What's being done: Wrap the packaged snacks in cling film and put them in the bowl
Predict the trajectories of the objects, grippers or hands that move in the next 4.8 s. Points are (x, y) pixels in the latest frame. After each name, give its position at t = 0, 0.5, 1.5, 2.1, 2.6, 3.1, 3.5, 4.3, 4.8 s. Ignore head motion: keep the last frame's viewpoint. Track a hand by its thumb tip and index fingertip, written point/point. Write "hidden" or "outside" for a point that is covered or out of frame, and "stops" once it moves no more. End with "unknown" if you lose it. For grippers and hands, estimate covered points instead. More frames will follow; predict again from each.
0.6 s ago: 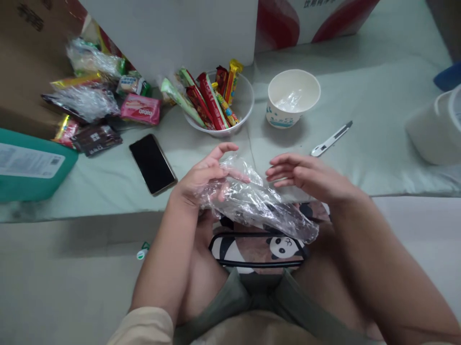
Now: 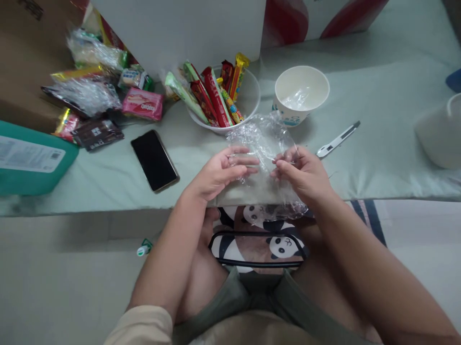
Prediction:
clear cling film sheet: (265, 165) (258, 172) (264, 182) (270, 192) (271, 188) (265, 186) stops
left hand: (248, 166)/(248, 154) (250, 159)/(246, 163) (259, 181)/(262, 165) (259, 159)/(261, 173) (250, 149)/(246, 163) (241, 152)/(239, 151) (255, 161)/(250, 164) (250, 159)/(249, 161) (248, 156)/(245, 164)
right hand: (272, 164)/(285, 164) (271, 171)/(274, 166) (275, 162)/(280, 166) (279, 158)/(278, 168) (282, 159)/(281, 168) (279, 163)/(278, 169) (278, 163)/(277, 170) (277, 164)/(276, 172) (274, 165)/(274, 173)

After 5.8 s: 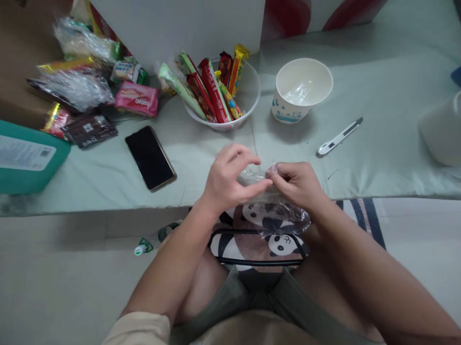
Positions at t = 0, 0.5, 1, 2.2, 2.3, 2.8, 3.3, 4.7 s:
clear cling film sheet: (272, 199) (266, 200) (264, 204) (266, 176) (268, 175) (276, 151) (271, 189) (258, 176)
left hand: (266, 173)/(257, 166) (253, 162)/(255, 169) (266, 179)/(248, 182) (255, 170)/(243, 139) (253, 164)/(243, 144) (258, 168)/(254, 156) (251, 158)/(251, 153) (229, 150)/(238, 152)
right hand: (267, 173)/(282, 187) (262, 178)/(270, 189) (258, 182)/(275, 194) (282, 158)/(280, 169) (291, 154)/(284, 163) (279, 165)/(286, 169) (279, 167)/(286, 159) (292, 149)/(283, 145)

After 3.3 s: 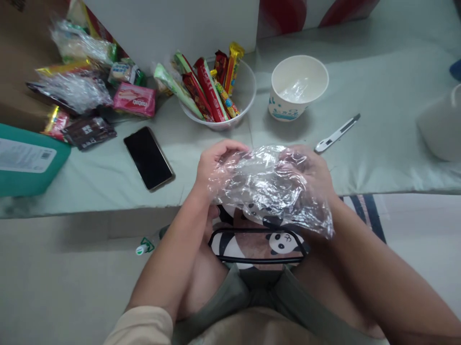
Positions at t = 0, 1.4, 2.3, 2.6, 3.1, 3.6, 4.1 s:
clear cling film sheet: (268, 187) (255, 175) (262, 163) (266, 175) (262, 182) (268, 179) (265, 173)
left hand: (247, 157)/(247, 152) (226, 149)/(234, 151) (242, 156)/(242, 152) (234, 153)/(241, 163) (238, 178)/(254, 163) (258, 171)/(266, 160) (272, 173)/(271, 167)
right hand: (275, 165)/(282, 158) (287, 147)/(280, 143) (277, 162)/(281, 156) (304, 152)/(292, 168) (287, 162)/(290, 144) (265, 182)/(268, 186) (266, 176)/(268, 163)

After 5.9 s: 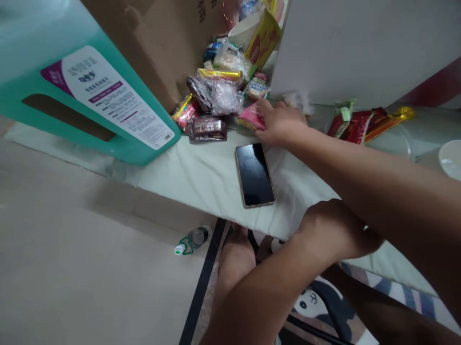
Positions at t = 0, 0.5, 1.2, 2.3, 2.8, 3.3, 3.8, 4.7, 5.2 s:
white utility knife: outside outside outside (441, 230) (433, 236) (452, 231) outside stops
pair of pink and yellow wafer packets: (254, 116) outside (426, 220) (401, 209) (404, 198) (397, 203) (400, 225) (401, 225) (405, 225)
clear cling film wrapper: (254, 116) outside (429, 219) (404, 207) (407, 197) (400, 202) (401, 221) (403, 221) (406, 222)
left hand: (386, 233)/(368, 223) (389, 250)/(394, 232) (445, 235)/(398, 202) (419, 222)/(378, 199) (420, 215)/(370, 192) (412, 216)/(365, 186) (392, 232)/(392, 217) (386, 220)/(386, 225) (387, 221)/(389, 228)
right hand: (257, 134)/(260, 108) outside outside outside/(435, 251) (441, 245)/(429, 263) outside/(442, 234) (421, 241)/(421, 227) (403, 238)/(402, 238) (414, 242)/(400, 244)

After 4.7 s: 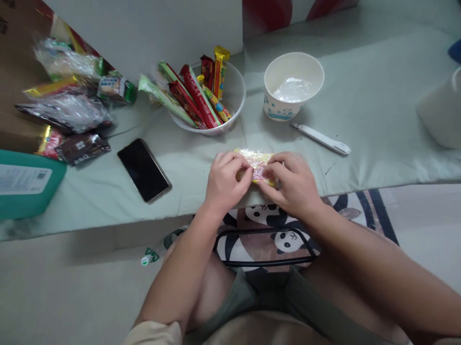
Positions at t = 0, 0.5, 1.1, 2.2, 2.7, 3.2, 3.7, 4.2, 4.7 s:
pair of pink and yellow wafer packets: (257, 167) (258, 166) (259, 166) (259, 169) (259, 170) (272, 171) (271, 174) (265, 169) (265, 171)
clear cling film wrapper: (257, 163) (258, 163) (259, 163) (253, 161) (242, 160) (237, 171) (244, 171) (245, 168) (259, 170)
left hand: (248, 167)/(249, 172) (249, 168)/(249, 174) (251, 169)/(249, 173) (247, 168)/(249, 174) (231, 160)/(234, 165) (220, 168)/(218, 162) (229, 159)/(233, 164) (230, 157)/(231, 149) (235, 159)/(238, 163)
right hand: (261, 177)/(265, 176) (265, 177)/(265, 182) (264, 179)/(267, 182) (263, 187)/(261, 167) (268, 184)/(263, 157) (286, 180)/(284, 149) (295, 160)/(292, 163) (291, 158)/(285, 157) (291, 157)/(289, 160)

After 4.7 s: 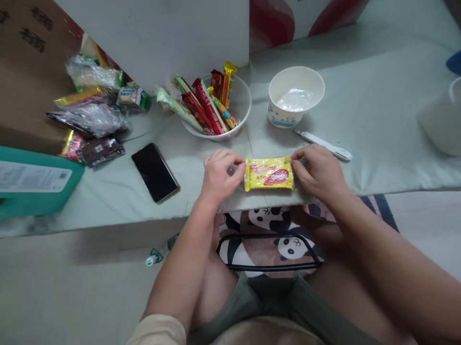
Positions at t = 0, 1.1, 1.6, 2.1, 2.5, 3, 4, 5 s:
pair of pink and yellow wafer packets: (269, 174) (268, 171) (265, 169) (276, 178) (269, 181) (269, 183) hidden (254, 36)
clear cling film wrapper: (264, 173) (296, 174) (287, 170) (250, 192) (243, 190) (249, 201) (251, 166) (244, 174)
left hand: (241, 163)/(243, 167) (252, 182)/(252, 167) (241, 175)/(243, 179) (237, 163)/(234, 165) (221, 168)/(222, 166) (247, 149)/(248, 169) (233, 138)/(242, 163) (221, 155)/(229, 172)
right hand: (294, 162)/(292, 164) (307, 158)/(304, 154) (304, 161)/(301, 159) (258, 206)/(251, 192) (268, 187)/(264, 178) (277, 190)/(258, 177) unknown

